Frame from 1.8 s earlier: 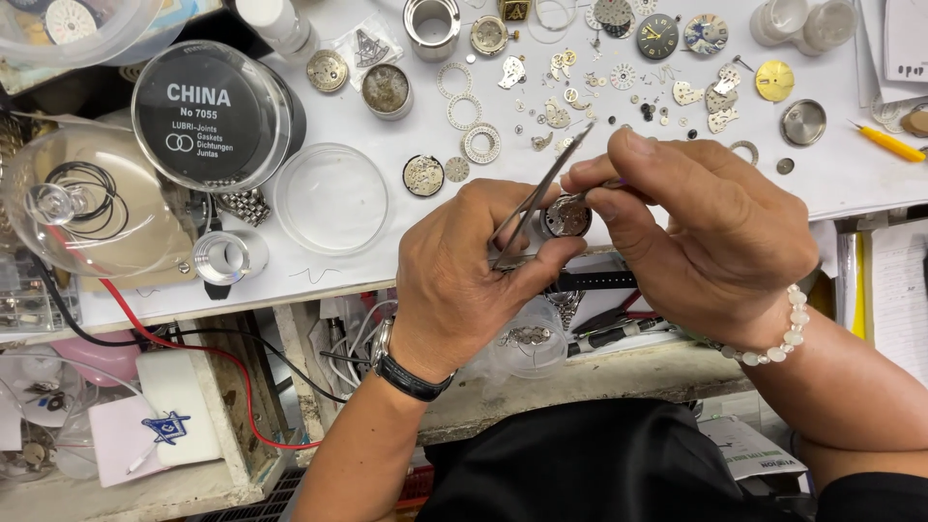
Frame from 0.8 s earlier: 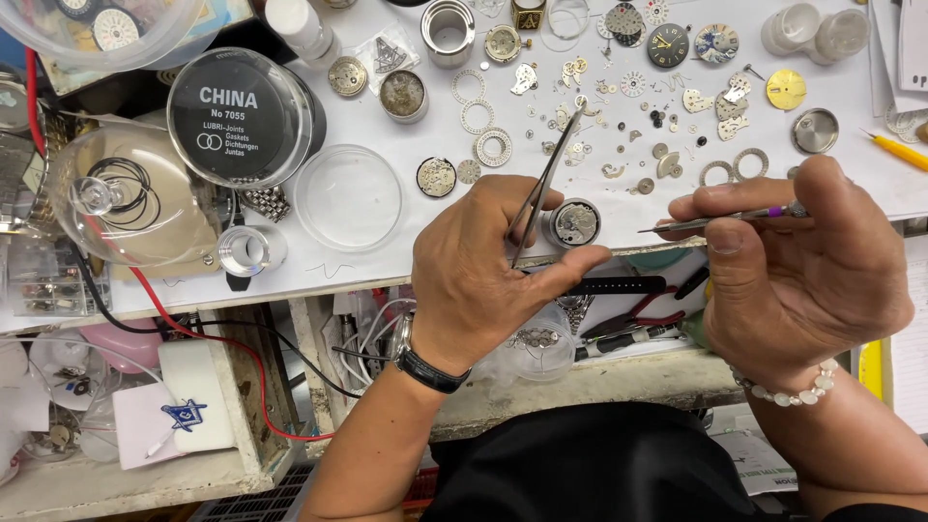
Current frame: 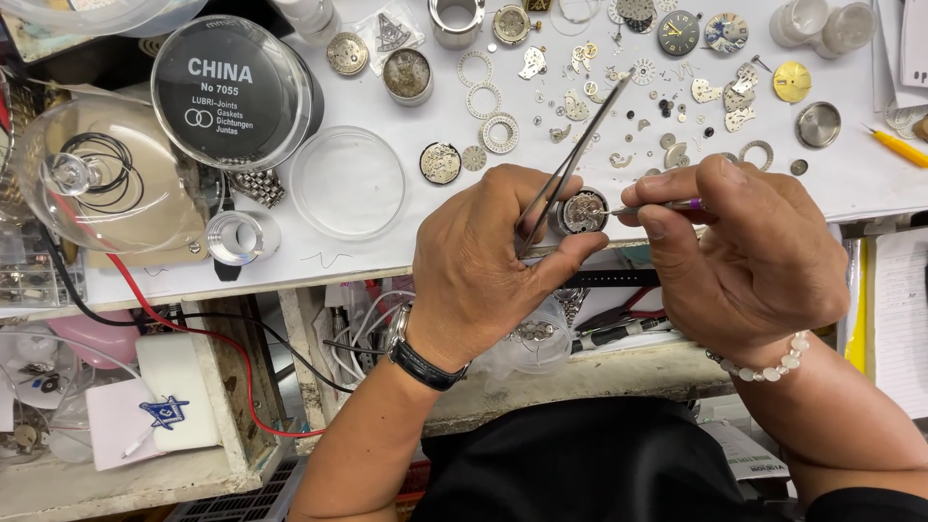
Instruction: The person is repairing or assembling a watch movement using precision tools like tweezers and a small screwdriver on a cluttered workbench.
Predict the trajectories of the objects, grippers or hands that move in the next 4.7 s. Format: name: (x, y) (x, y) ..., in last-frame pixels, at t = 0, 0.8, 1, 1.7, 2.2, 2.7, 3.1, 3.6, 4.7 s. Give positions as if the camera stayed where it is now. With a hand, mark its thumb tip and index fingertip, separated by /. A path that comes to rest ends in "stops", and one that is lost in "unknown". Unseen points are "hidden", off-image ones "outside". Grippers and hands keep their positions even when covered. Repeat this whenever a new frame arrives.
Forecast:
metal tweezers: (570, 164) (584, 171) (584, 170) (583, 173) (584, 173) (588, 172) stops
small screwdriver with purple band: (660, 207) (651, 208) (649, 211) (655, 211) (662, 198) (645, 201) (640, 200) (640, 202) (641, 190)
left hand: (603, 235)/(554, 197) (599, 232)/(532, 227) (598, 230)/(536, 223) (600, 230)/(543, 217) (600, 232)/(544, 214) (598, 228)/(537, 222) stops
right hand: (652, 204)/(717, 171) (636, 203)/(682, 177) (644, 209)/(681, 183) (649, 211)/(702, 179) (652, 195)/(714, 159) (627, 197)/(686, 169) (635, 193)/(670, 170) (627, 198)/(674, 178) (630, 189)/(676, 150)

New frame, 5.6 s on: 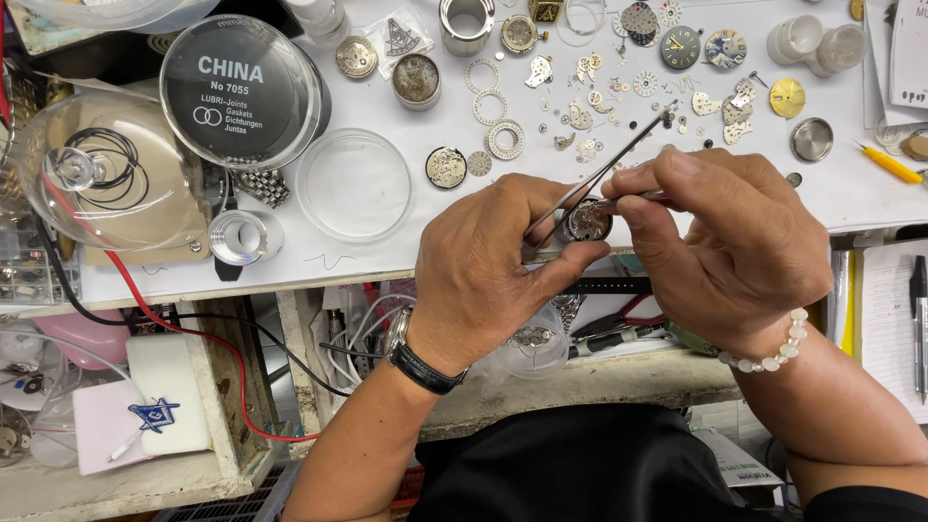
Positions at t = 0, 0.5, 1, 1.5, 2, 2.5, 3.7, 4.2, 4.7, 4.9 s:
metal tweezers: (599, 174) (599, 173) (604, 174) (600, 175) (602, 175) (594, 178) (589, 178) (589, 177) (574, 173) (529, 165)
small screwdriver with purple band: (638, 197) (647, 207) (628, 215) (611, 216) (629, 210) (602, 222) (669, 224) (648, 224) (825, 221) (877, 163)
cylindrical metal movement holder: (574, 226) (573, 225) (568, 230) (567, 229) (569, 229) (568, 225) (577, 226) (577, 227) (580, 223) (592, 219)
left hand: (604, 239)/(556, 216) (602, 236)/(552, 219) (596, 233)/(559, 216) (596, 231)/(551, 223) (601, 237)/(549, 225) (598, 229)/(552, 223) (606, 242)/(550, 221) (606, 241)/(548, 222) (611, 245)/(571, 192) (620, 260)/(569, 185)
right hand: (631, 191)/(676, 167) (631, 210)/(681, 170) (625, 216)/(662, 176) (603, 217)/(645, 191) (627, 214)/(666, 171) (602, 225)/(637, 214) (658, 221)/(719, 195) (645, 220)/(682, 211) (775, 218)/(907, 193) (842, 185)/(870, 170)

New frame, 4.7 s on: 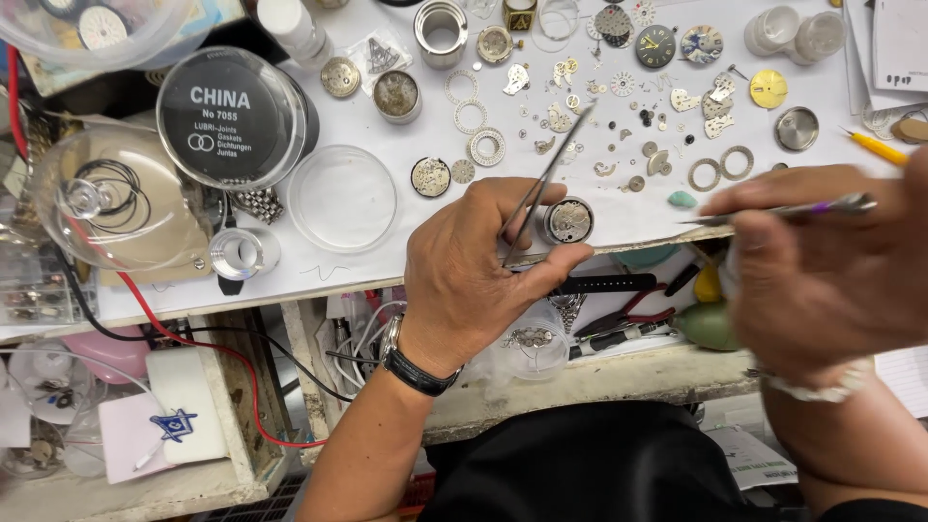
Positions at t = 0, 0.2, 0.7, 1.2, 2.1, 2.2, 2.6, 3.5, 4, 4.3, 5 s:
metal tweezers: (545, 177) (510, 172) (786, 386) (781, 299) (754, 302) (760, 298) (785, 296) (777, 281) (773, 277) (759, 275) outside
small screwdriver with purple band: (783, 212) (852, 150) (858, 162) stops
left hand: (586, 245)/(544, 195) (595, 259)/(540, 189) (671, 388)/(639, 370) (618, 260)/(561, 179) (578, 239)/(562, 157) (576, 242)/(561, 170) (594, 244)/(571, 212) (591, 236)/(542, 158) (615, 261)/(537, 122) (606, 245)/(524, 111) (606, 245)/(549, 115)
right hand: (746, 210)/(860, 181) (826, 173)/(852, 156) (744, 394)/(744, 283) (691, 267)/(720, 241) (659, 268)/(671, 258) (672, 272)/(690, 254) (688, 265)/(703, 236) (686, 256)/(699, 230) (684, 255)/(698, 228) (683, 254)/(697, 228) outside

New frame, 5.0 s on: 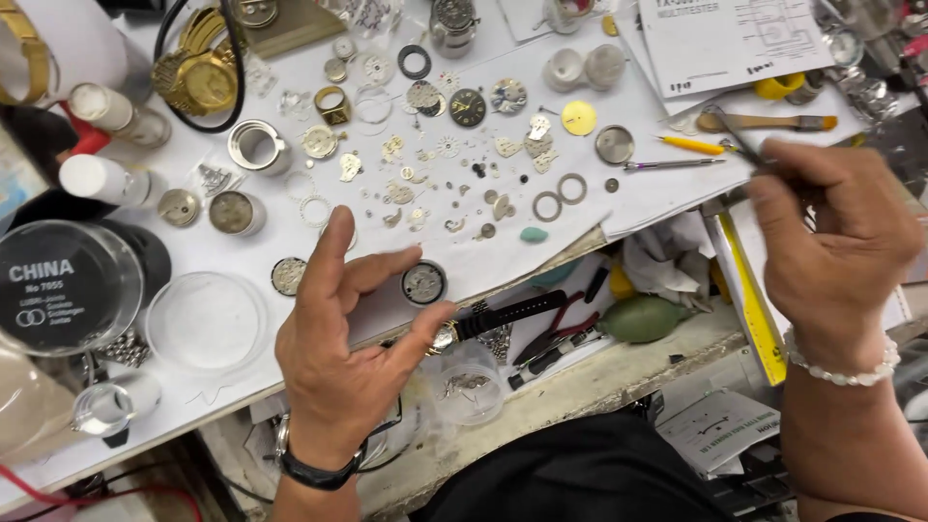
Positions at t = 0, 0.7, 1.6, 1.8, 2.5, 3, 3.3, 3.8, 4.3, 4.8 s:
metal tweezers: (768, 171) (720, 174) (658, 188) stops
round watch movement: (423, 283) (423, 283) (429, 288) (427, 291) (417, 296) (411, 296) (411, 298) stops
cylindrical metal movement holder: (423, 287) (423, 287) (424, 292) (422, 294) (408, 303) (402, 303) (403, 303) (399, 303) stops
green cleaning putty: (534, 235) (534, 235) hidden hidden (439, 290) (456, 278) (467, 271) (485, 258) (428, 281) (439, 287)
left hand: (455, 306)/(337, 221) (459, 306)/(351, 239) (456, 307)/(320, 242) (452, 309)/(317, 238) (431, 316)/(323, 244) (421, 318)/(328, 242) (417, 320)/(336, 239) (438, 314)/(307, 237) (429, 315)/(337, 233) (427, 320)/(352, 251)
right hand: (759, 168)/(775, 141) (697, 176)/(709, 157) (506, 301)/(513, 290) (470, 303)/(468, 280) (448, 297)/(422, 293) (427, 309)/(401, 307) (431, 304)/(406, 306) (481, 266)/(470, 261) (431, 294)/(424, 282) (442, 300)/(432, 286)

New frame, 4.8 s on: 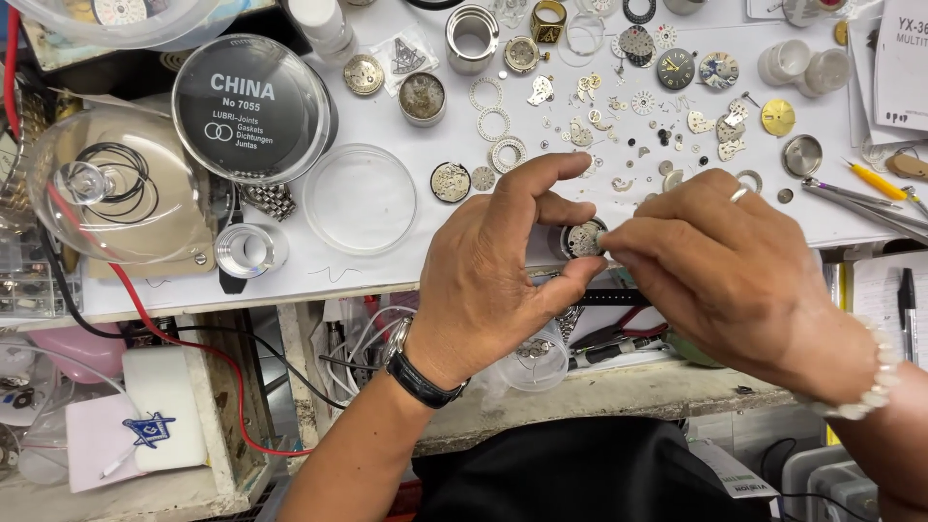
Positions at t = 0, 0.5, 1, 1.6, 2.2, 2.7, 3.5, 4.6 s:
green cleaning putty: (603, 239) (605, 241) (716, 192) (652, 205) (593, 217) (603, 228) (618, 219) (588, 224)
left hand: (597, 265)/(574, 168) (598, 262)/(572, 168) (605, 281)/(551, 122) (608, 248)/(558, 142) (590, 252)/(571, 151) (592, 252)/(576, 175) (598, 253)/(574, 193) (591, 261)/(570, 171)
right hand: (615, 250)/(615, 233) (629, 247)/(614, 236) (754, 213)/(731, 192) (744, 247)/(725, 263) (617, 221)/(607, 207) (617, 233)/(607, 218) (633, 233)/(623, 216) (627, 223)/(606, 217)

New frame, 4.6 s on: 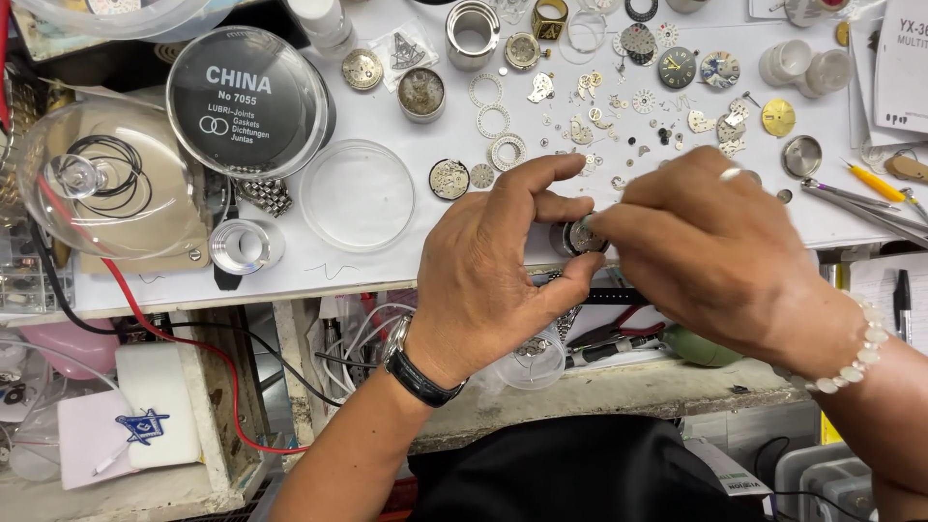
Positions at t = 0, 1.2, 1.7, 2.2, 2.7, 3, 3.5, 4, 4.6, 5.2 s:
green cleaning putty: (587, 223) hidden hidden (597, 230) (602, 239) (601, 239) (629, 227) (631, 239) (614, 248) (597, 246)
left hand: (591, 260)/(570, 170) (628, 260)/(573, 136) (620, 265)/(566, 129) (593, 262)/(576, 140) (594, 263)/(580, 177) (597, 260)/(582, 184) (606, 265)/(583, 184) (607, 261)/(586, 174) (609, 261)/(585, 194) (609, 263)/(587, 198)
right hand: (626, 223)/(605, 216) (715, 288)/(715, 263) (685, 260)/(679, 237) (622, 240)/(603, 230) (627, 242)/(610, 229) (627, 246)/(611, 233) (649, 227)/(641, 220) (647, 241)/(640, 231) (634, 251)/(623, 239) (622, 253)/(609, 235)

